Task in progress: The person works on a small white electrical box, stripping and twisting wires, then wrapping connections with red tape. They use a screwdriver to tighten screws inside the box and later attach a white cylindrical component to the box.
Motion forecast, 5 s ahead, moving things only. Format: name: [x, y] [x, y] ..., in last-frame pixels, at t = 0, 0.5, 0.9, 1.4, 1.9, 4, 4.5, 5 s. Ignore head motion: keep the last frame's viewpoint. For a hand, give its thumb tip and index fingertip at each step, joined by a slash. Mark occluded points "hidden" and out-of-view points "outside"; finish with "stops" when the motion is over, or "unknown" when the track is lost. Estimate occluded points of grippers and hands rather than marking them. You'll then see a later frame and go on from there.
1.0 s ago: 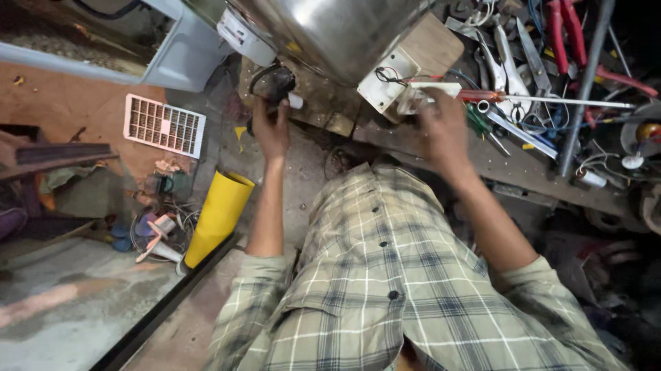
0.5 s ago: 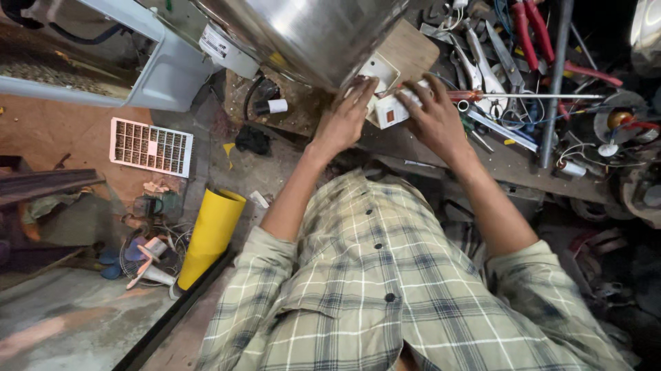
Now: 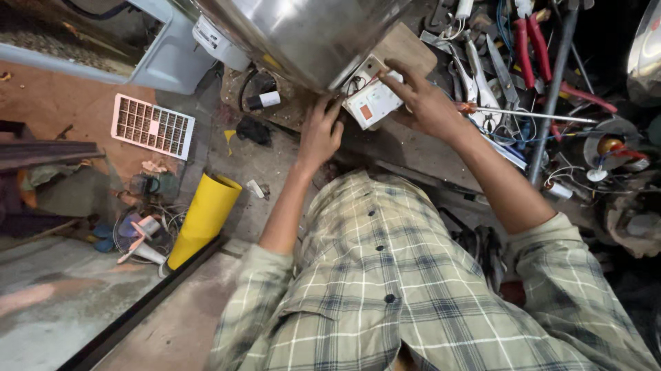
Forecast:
small white electrical switch box: [373, 102] [358, 89] [348, 97] [349, 91] [346, 94] [322, 94] [326, 85] [315, 84]
left hand: [341, 123]/[342, 94] [364, 110]/[339, 86] [356, 116]/[331, 86] [355, 111]/[331, 76] [353, 119]/[325, 85] [338, 112]/[306, 83] [340, 104]/[308, 77] [332, 101]/[298, 74]
right hand: [394, 117]/[380, 79] [377, 105]/[369, 72] [372, 107]/[367, 83] [376, 102]/[376, 80] [376, 108]/[377, 83] outside [657, 206]/outside unknown

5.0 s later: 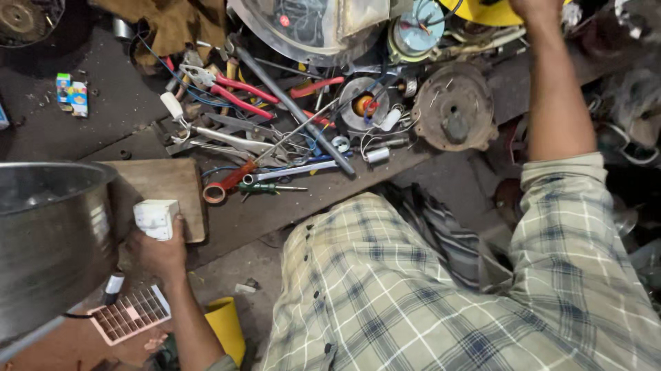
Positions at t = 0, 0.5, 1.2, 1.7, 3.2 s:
small white electrical switch box: [156, 218] [153, 227] [162, 216] [171, 203] [169, 201]
left hand: [181, 217]/[137, 225] [178, 225]/[131, 231] [187, 216]/[155, 220] [193, 203]/[144, 208] [195, 199]/[149, 201]

